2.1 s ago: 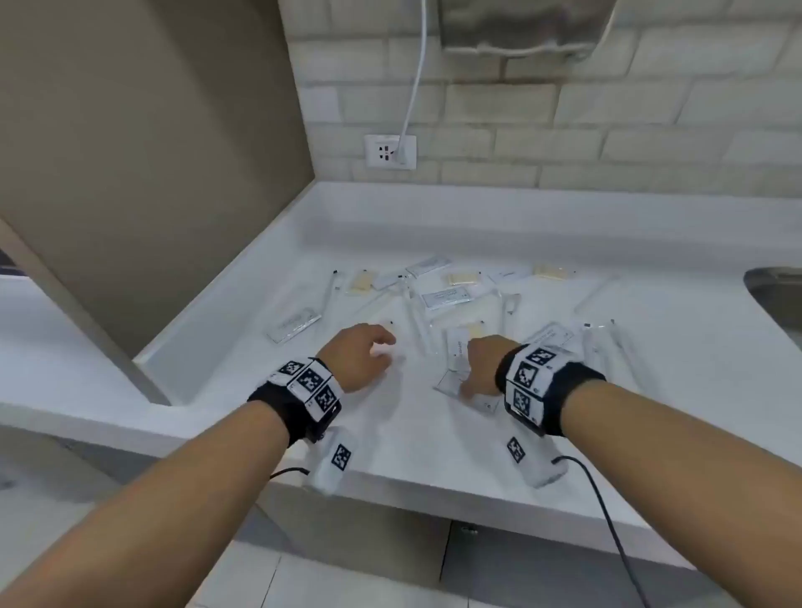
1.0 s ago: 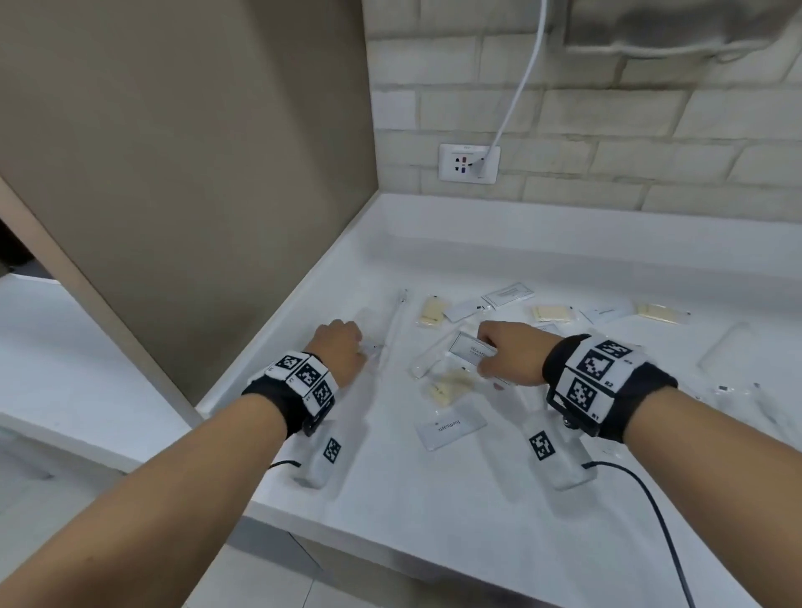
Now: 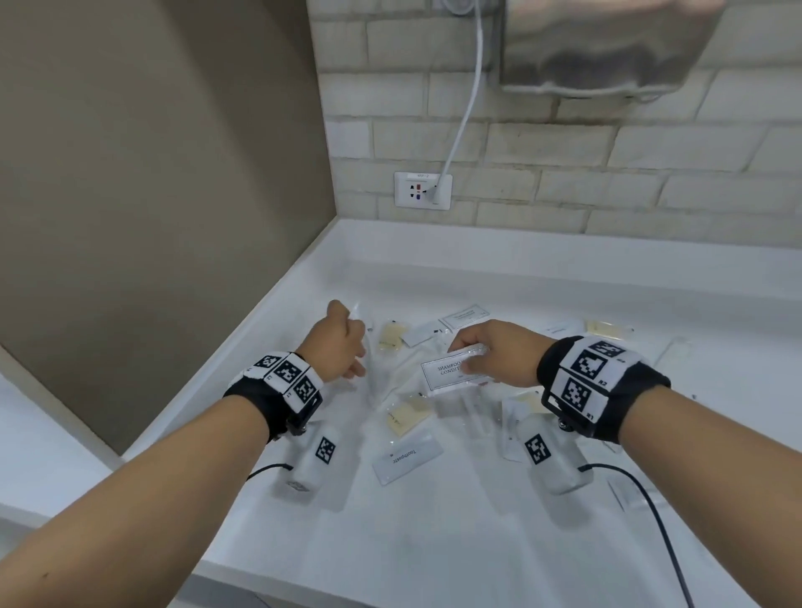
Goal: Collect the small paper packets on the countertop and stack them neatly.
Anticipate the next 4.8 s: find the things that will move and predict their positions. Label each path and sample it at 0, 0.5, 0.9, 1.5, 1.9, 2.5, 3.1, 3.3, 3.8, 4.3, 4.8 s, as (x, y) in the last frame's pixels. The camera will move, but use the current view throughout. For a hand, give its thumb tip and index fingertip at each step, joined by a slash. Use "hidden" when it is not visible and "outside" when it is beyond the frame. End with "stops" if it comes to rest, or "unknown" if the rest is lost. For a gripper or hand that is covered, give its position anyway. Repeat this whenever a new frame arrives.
small white paper packet: (356, 313) (470, 342) hidden hidden hidden hidden hidden hidden hidden hidden hidden
small white paper packet: (452, 371) (485, 378) hidden hidden hidden hidden hidden hidden hidden hidden hidden
small white paper packet: (491, 357) (491, 357) (491, 357) (478, 360) (488, 358) (499, 358) (530, 328) (562, 337) hidden hidden hidden
small white paper packet: (627, 423) (627, 423) (627, 423) (627, 423) (627, 423) (627, 423) (627, 423) (627, 423) (627, 423) (610, 424) (620, 438)
stack of white paper packets: hidden hidden (483, 336) (457, 283) (460, 294) (464, 311) (509, 317) (537, 334) (611, 388) (579, 388) (548, 379)
left hand: (357, 323)/(353, 326) (473, 363)/(472, 356) (499, 296)/(517, 320) (474, 297)/(451, 300) (475, 322)/(459, 314) (471, 338)/(454, 327) (521, 325)/(536, 328) (554, 333)/(583, 347) (671, 399)/(644, 415) (631, 385)/(616, 394) (600, 359)/(577, 377)
right hand: (464, 364)/(452, 364) (497, 375)/(498, 348) (492, 338)/(489, 310) (498, 353)/(486, 341) (497, 357)/(491, 342) (513, 353)/(504, 349) (535, 323)/(519, 283) (565, 329)/(558, 301) (623, 376)/(648, 371) (619, 430)/(611, 392) (615, 452)/(619, 399)

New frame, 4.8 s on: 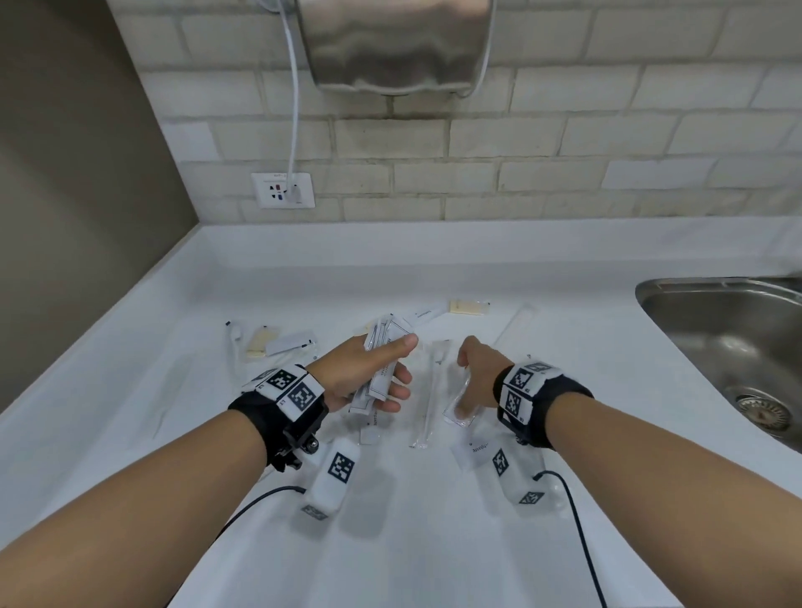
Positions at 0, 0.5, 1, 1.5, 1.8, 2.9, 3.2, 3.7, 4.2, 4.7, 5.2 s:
small white paper packet: (460, 404) (377, 334) hidden hidden hidden hidden hidden hidden hidden hidden hidden
stack of white paper packets: (381, 362) (364, 357) (344, 331) (331, 259) (342, 262) (348, 293) (350, 295) (382, 262) stops
left hand: (419, 337)/(410, 356) (381, 299)/(402, 337) (354, 382)/(363, 344) (331, 274)/(313, 240) (326, 270)/(335, 244) (331, 293)/(335, 287) (333, 299)/(337, 290) (370, 268)/(351, 251) (373, 260)/(371, 264) (376, 272)/(373, 265) (370, 271)/(365, 271)
right hand: (456, 416)/(461, 369) (372, 339)/(370, 291) (337, 344)/(323, 310) (336, 264)/(333, 239) (357, 263)/(350, 248) (361, 291)/(355, 286) (365, 297)/(358, 290) (390, 267)/(408, 250) (396, 266)/(402, 271) (397, 275)/(401, 266) (398, 269)/(400, 264)

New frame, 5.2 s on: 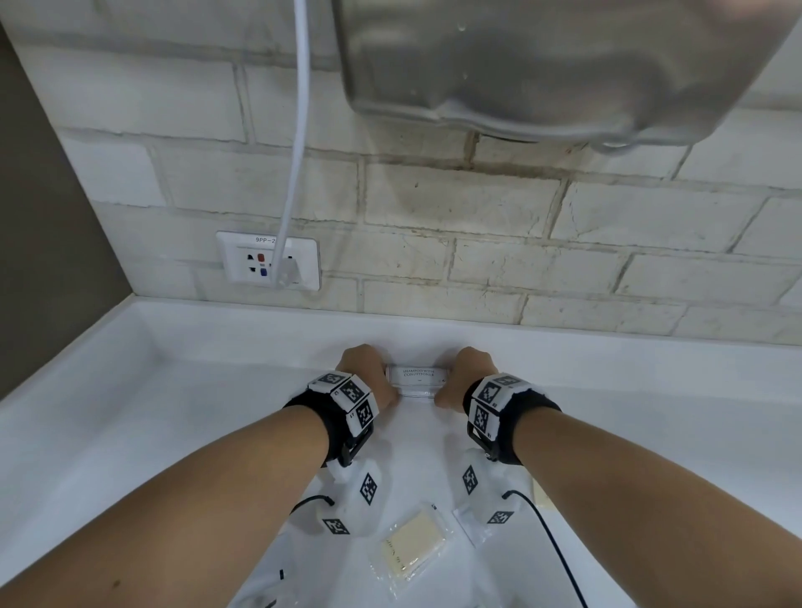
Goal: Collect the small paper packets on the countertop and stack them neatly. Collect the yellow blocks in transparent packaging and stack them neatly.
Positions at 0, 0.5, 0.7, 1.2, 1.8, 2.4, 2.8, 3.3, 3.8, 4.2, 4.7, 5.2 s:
yellow block in clear wrapper: (414, 542) (414, 542) (414, 542) (414, 542) (404, 575) outside outside hidden hidden hidden hidden hidden
yellow block in clear wrapper: hidden (559, 495) (559, 495) (559, 495) (548, 522) (436, 595) outside hidden hidden hidden hidden hidden
left hand: (395, 391)/(387, 390) (415, 385)/(389, 388) (405, 383)/(390, 383) (399, 373)/(371, 394) outside/(385, 562) outside outside outside outside outside outside outside
right hand: (441, 397)/(445, 388) (430, 380)/(447, 387) (445, 387)/(449, 390) (462, 391)/(471, 395) (576, 561)/(560, 511) (458, 601)/(424, 575) outside outside outside outside outside outside

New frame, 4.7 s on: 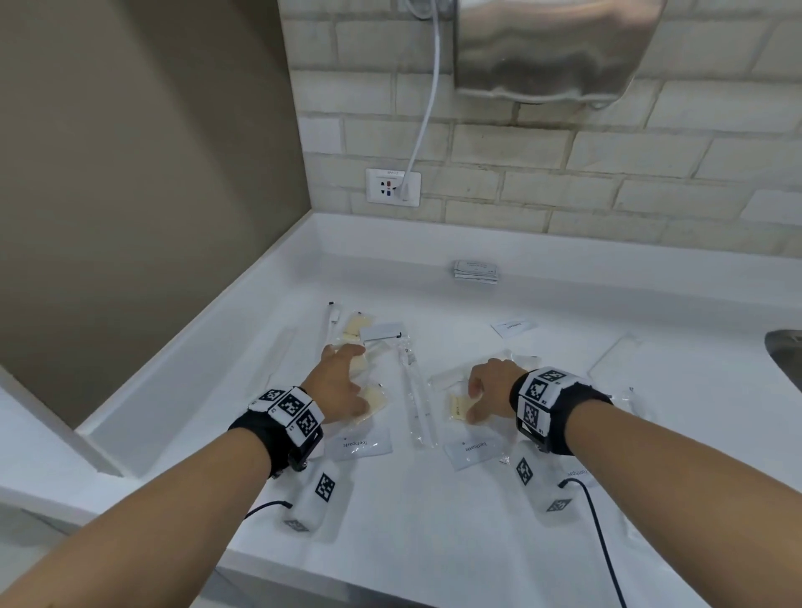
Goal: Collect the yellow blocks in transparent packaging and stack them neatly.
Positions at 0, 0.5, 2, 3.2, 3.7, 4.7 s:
yellow block in clear wrapper: (371, 400) (396, 353) hidden hidden hidden hidden
yellow block in clear wrapper: (460, 406) (431, 355) hidden hidden hidden hidden
yellow block in clear wrapper: (356, 326) (356, 326) (356, 326) (356, 323) (366, 286) hidden
stack of wrapped yellow blocks: (356, 360) (376, 323) (327, 277) (314, 285) (350, 279) (462, 307)
left hand: (366, 404)/(364, 349) (397, 353)/(386, 310) (316, 269)/(324, 266) (302, 279)/(307, 279) (346, 276)/(348, 273) (459, 307)/(453, 296)
right hand: (467, 416)/(472, 392) (433, 353)/(432, 345) (360, 265)/(362, 267) (348, 340)/(352, 307) (371, 277)/(362, 269) (461, 314)/(470, 294)

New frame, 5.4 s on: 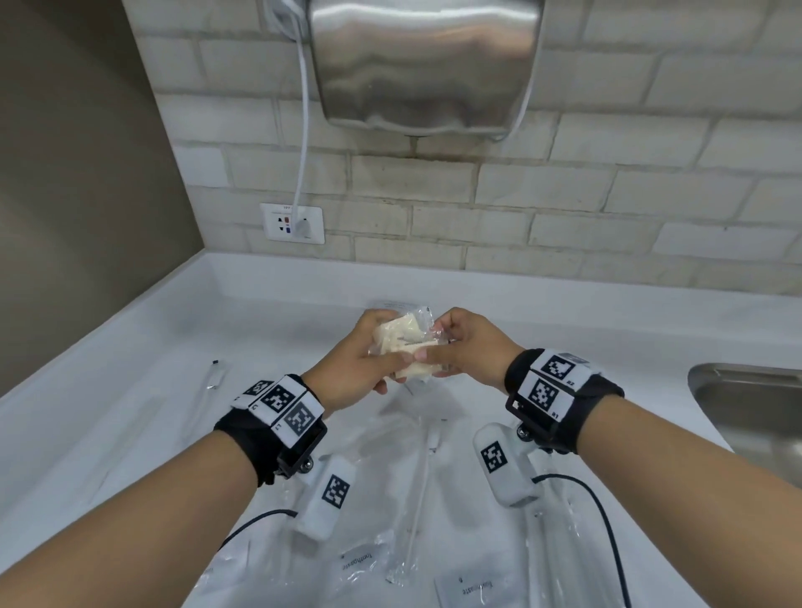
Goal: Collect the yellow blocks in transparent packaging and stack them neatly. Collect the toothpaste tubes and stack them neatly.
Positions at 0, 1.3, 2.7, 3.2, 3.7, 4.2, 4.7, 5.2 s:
stack of wrapped yellow blocks: (410, 343) (371, 373) (394, 342) (391, 341) stops
left hand: (409, 353)/(399, 314) (358, 375)/(365, 352) (374, 354)/(392, 327) (372, 349)/(382, 333) (373, 349)/(387, 331) (372, 349)/(378, 334) (360, 354)/(367, 302) (316, 411)/(309, 400)
right hand: (416, 356)/(433, 334) (386, 376)/(375, 358) (407, 355)/(398, 328) (404, 351)/(402, 335) (404, 350)/(399, 331) (404, 351)/(399, 334) (403, 352)/(402, 314) (431, 400)/(415, 382)

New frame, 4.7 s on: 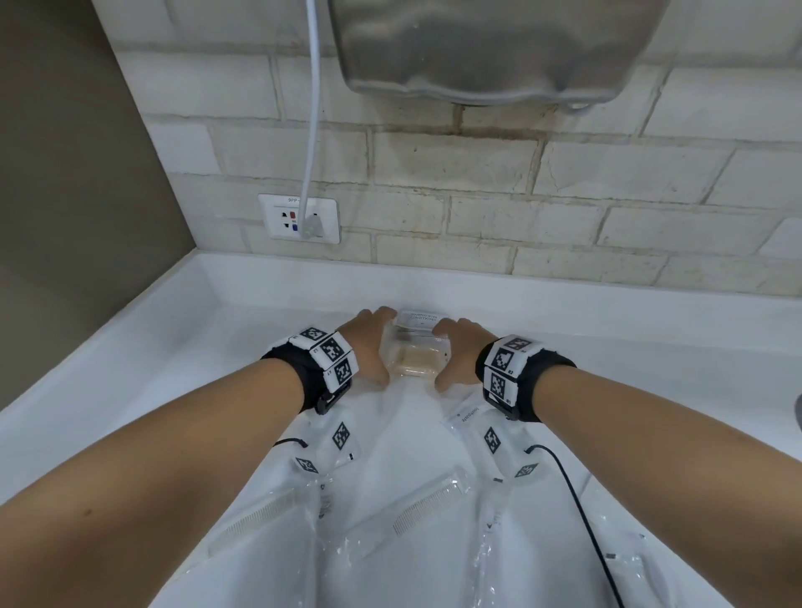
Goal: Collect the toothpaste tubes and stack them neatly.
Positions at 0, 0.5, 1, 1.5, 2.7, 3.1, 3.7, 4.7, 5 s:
white toothpaste sachet: hidden (339, 458) (339, 488) (320, 530) outside outside outside outside outside
white toothpaste sachet: hidden (455, 438) (462, 486) (391, 508) hidden hidden hidden hidden hidden
white toothpaste sachet: hidden outside outside outside (269, 565) hidden hidden hidden hidden
left hand: (387, 386)/(393, 317) (335, 470)/(326, 451) (350, 491)/(357, 476) (305, 567)/(307, 549) outside outside outside outside outside/(367, 594)
right hand: (440, 385)/(435, 331) (478, 450)/(454, 420) (484, 502)/(485, 470) (421, 486)/(394, 481) outside outside outside outside outside

